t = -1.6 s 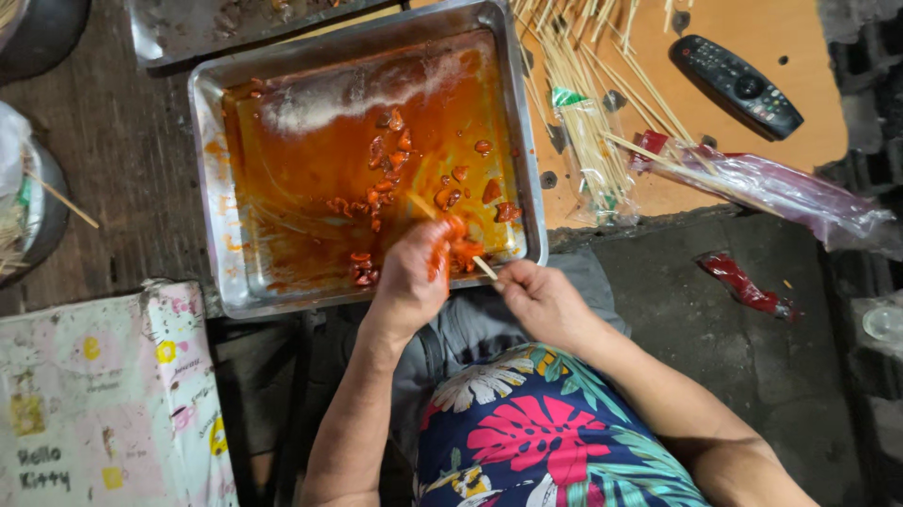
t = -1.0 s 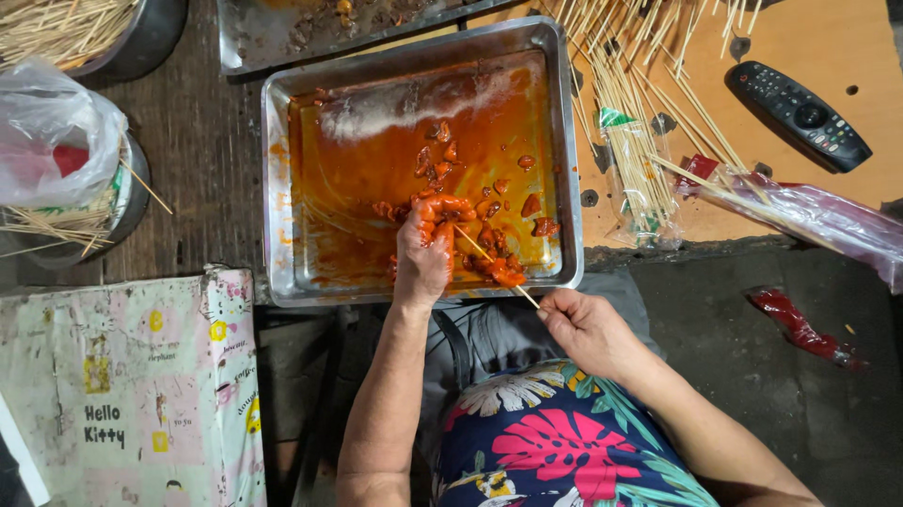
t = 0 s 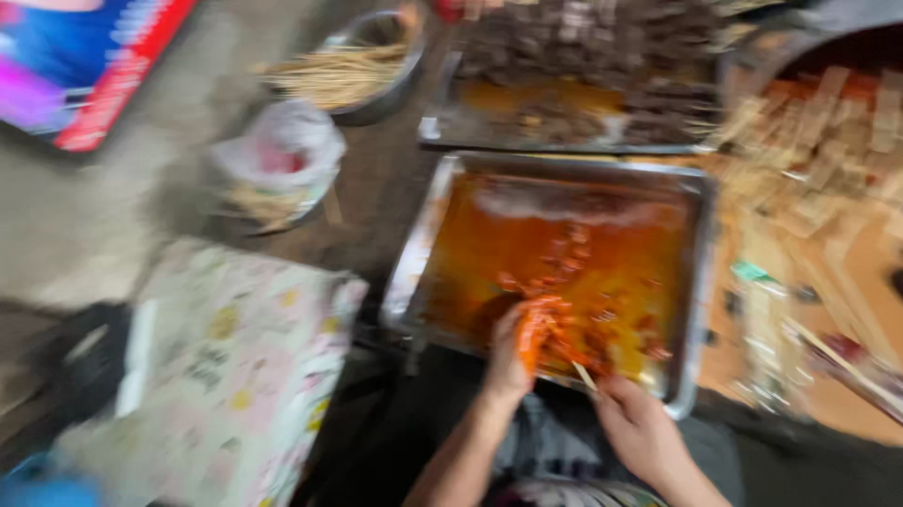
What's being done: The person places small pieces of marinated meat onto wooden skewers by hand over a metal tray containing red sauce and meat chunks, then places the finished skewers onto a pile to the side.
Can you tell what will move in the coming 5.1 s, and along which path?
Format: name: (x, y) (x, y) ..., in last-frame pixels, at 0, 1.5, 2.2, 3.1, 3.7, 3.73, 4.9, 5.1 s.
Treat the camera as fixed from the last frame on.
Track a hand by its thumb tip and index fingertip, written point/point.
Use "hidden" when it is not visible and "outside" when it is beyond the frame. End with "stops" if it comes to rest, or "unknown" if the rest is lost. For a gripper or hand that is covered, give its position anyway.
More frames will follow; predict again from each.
wooden skewer with marinated meat: (566, 348) (624, 376) (672, 376) (659, 374) (621, 374) (618, 372) (662, 358) (658, 362)
left hand: (531, 307)/(550, 297) (584, 325)/(603, 306) (627, 331)/(637, 303) (622, 314)/(621, 304) (592, 323)/(599, 315) (591, 324)/(598, 315) (512, 350)/(513, 345) (546, 349)/(549, 344)
right hand: (598, 394)/(597, 389) (655, 438)/(654, 448) (697, 442)/(689, 442) (686, 439)/(681, 448) (656, 437)/(649, 443) (654, 437)/(648, 443) (686, 424)/(681, 435) (684, 428)/(680, 437)

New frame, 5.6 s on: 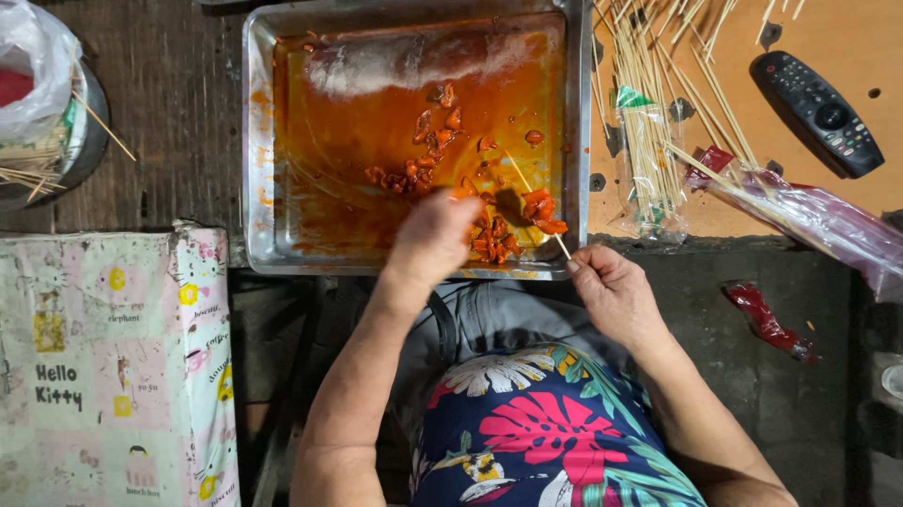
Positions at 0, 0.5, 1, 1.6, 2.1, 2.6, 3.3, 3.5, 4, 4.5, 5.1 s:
wooden skewer with marinated meat: (540, 210) (518, 232) (497, 239) (487, 233) (569, 186) (561, 195) (550, 204) (547, 206) (497, 232) (483, 231) (473, 229)
left hand: (453, 228)/(469, 215) (450, 184)/(453, 173) (438, 179)/(441, 165) (451, 209)/(451, 188) (463, 183)/(469, 167) (483, 207)/(486, 196) (466, 201)/(467, 186) (468, 188)/(469, 172) (436, 160)/(448, 151) (434, 169)/(443, 154) (423, 170)/(434, 160)
right hand: (573, 266)/(571, 273) (558, 283)/(555, 289) (541, 291)/(541, 300) (531, 290)/(526, 295) (600, 255)/(597, 266) (591, 258)/(589, 269) (583, 266)/(579, 275) (582, 268)/(579, 280) (548, 290)/(547, 295) (528, 292)/(526, 296) (522, 293)/(519, 296)

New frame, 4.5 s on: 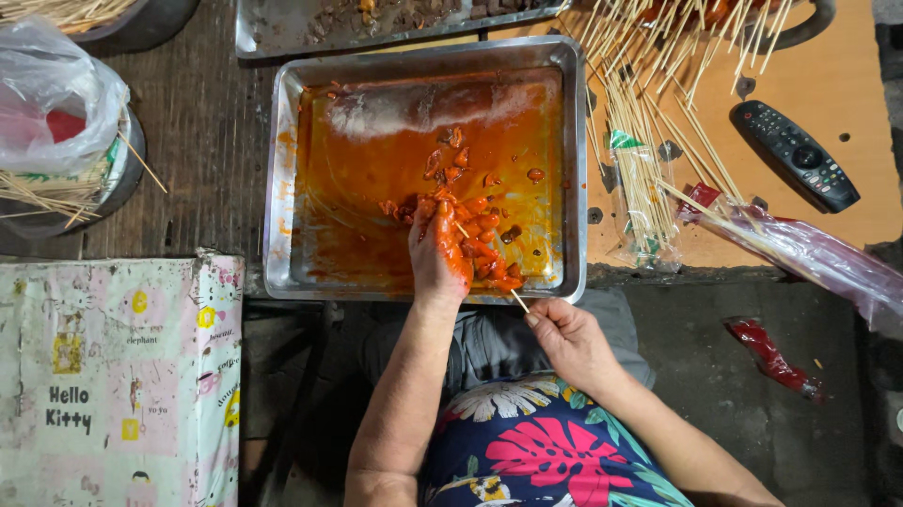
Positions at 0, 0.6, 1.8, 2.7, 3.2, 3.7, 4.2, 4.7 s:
wooden skewer with marinated meat: (487, 262) (478, 260) (476, 256) (471, 257) (495, 242) (496, 234) (516, 230) (509, 246)
left hand: (443, 203)/(451, 190) (432, 204)/(442, 196) (434, 194)/(452, 195) (447, 215)/(458, 221) (428, 197)/(428, 189) (447, 253)/(448, 240) (397, 229)/(401, 211) (405, 232)/(406, 216)
right hand: (530, 321)/(528, 325) (524, 321)/(521, 324) (518, 314)/(516, 318) (499, 315)/(499, 321) (536, 302)/(534, 306) (534, 293)/(534, 288) (550, 287)/(552, 282) (546, 299)/(547, 295)

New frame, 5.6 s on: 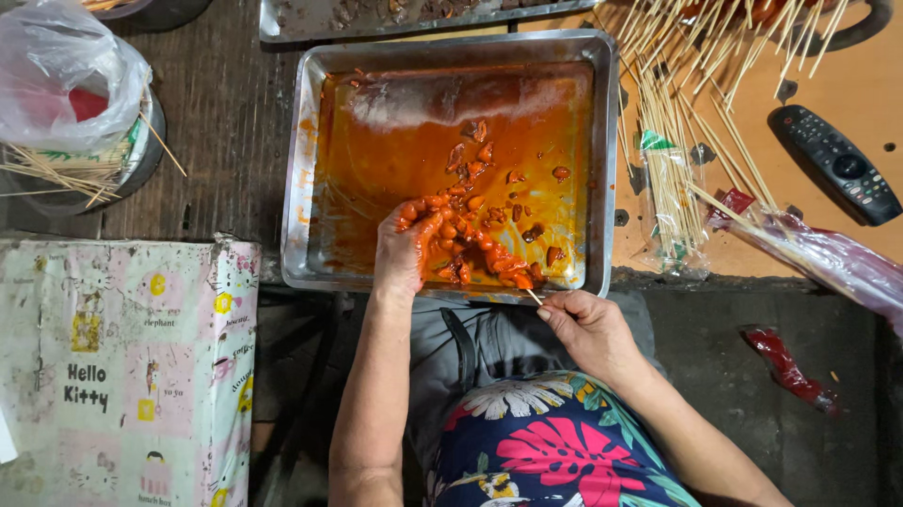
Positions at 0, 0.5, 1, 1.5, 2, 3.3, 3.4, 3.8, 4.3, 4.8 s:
wooden skewer with marinated meat: (495, 255) (494, 258) (488, 259) (485, 263) (477, 269) (589, 195) (627, 169) outside hidden hidden
left hand: (437, 213)/(439, 201) (449, 214)/(454, 200) (437, 215)/(439, 204) (440, 222)/(444, 213) (440, 233)/(445, 221) (450, 245)/(446, 226) (454, 246)/(448, 225) (459, 251)/(452, 225) (455, 239)/(452, 218) (453, 240)/(450, 221)
right hand: (544, 314)/(544, 309) (540, 316)/(541, 309) (535, 316)/(534, 311) (532, 319)/(531, 316) (520, 322)/(519, 321) (619, 269)/(616, 261) (658, 257)/(651, 243) (887, 10)/(870, 3) outside (752, 162)/(750, 154)

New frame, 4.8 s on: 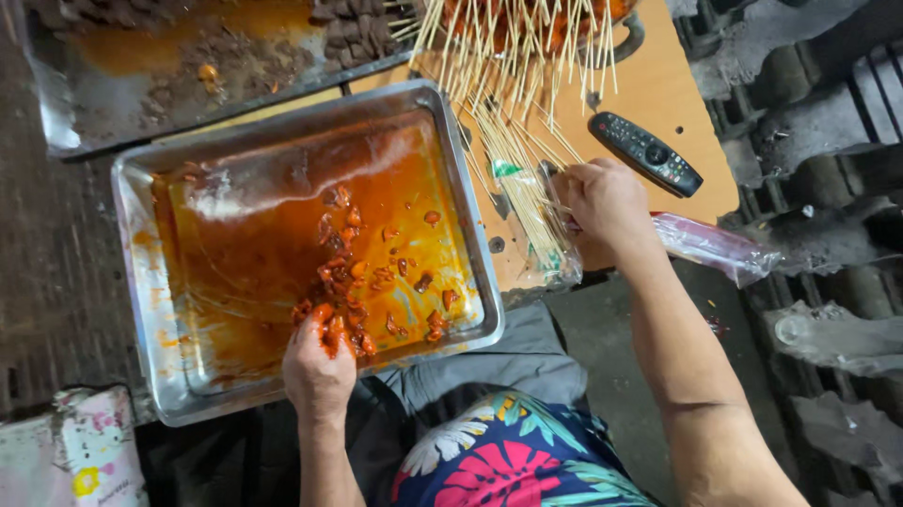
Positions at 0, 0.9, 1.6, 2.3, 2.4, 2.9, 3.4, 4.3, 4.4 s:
thin wooden skewer: hidden hidden (493, 205) (422, 261) (403, 268) (404, 302) (535, 328) (474, 318) (471, 314)
red and clear plastic skewer bag: (691, 241) (624, 261) (626, 221) (565, 291) (568, 368) stops
left hand: (336, 325)/(325, 307) (329, 326)/(316, 309) (333, 325)/(319, 306) (333, 324)/(329, 300) (334, 328)/(324, 300) (322, 325)/(309, 304) (329, 338)/(320, 323) (330, 283)/(323, 274) (335, 268)/(335, 251)
right hand: (571, 179)/(568, 172) (506, 192)/(497, 177) (454, 228)/(444, 215) (360, 317)/(366, 312) (348, 333)/(351, 325) (418, 305)/(403, 306) (558, 273)/(558, 271) (497, 353)/(493, 356) (492, 349)/(488, 352)

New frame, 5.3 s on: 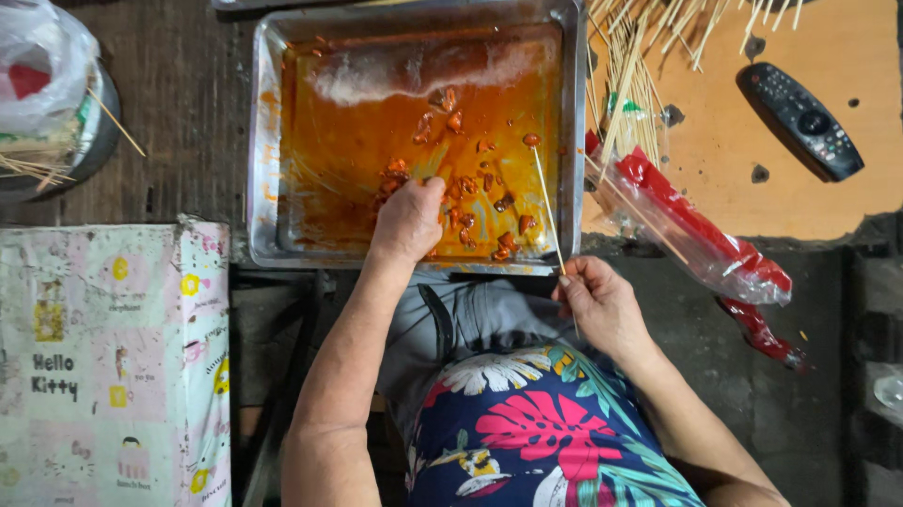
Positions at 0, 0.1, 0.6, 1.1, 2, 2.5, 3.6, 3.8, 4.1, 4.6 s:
thin wooden skewer: (556, 239) (555, 235) (554, 228) (526, 233) (478, 243) (477, 245) (468, 257) (469, 254) (465, 241) (488, 223)
marinated meat piece: hidden hidden hidden hidden (411, 181) (421, 190) (422, 207) (434, 209) (444, 216) (472, 197)
left hand: (429, 210)/(433, 194) (432, 215)/(437, 200) (367, 169)/(369, 144) (409, 193)/(410, 182) (410, 178)/(411, 165) (422, 184)/(422, 172) (415, 192)/(415, 185) (426, 199)/(423, 183) (405, 208)/(392, 175) (352, 228)/(350, 209)
right hand: (563, 279)/(559, 281) (565, 278)/(561, 280) (577, 279)/(570, 277) (557, 281)/(550, 284) (528, 291)/(520, 288) (521, 291)/(516, 292) (507, 302)/(501, 301) (502, 296)/(497, 296) (502, 284)/(496, 284) (525, 276)/(519, 278)

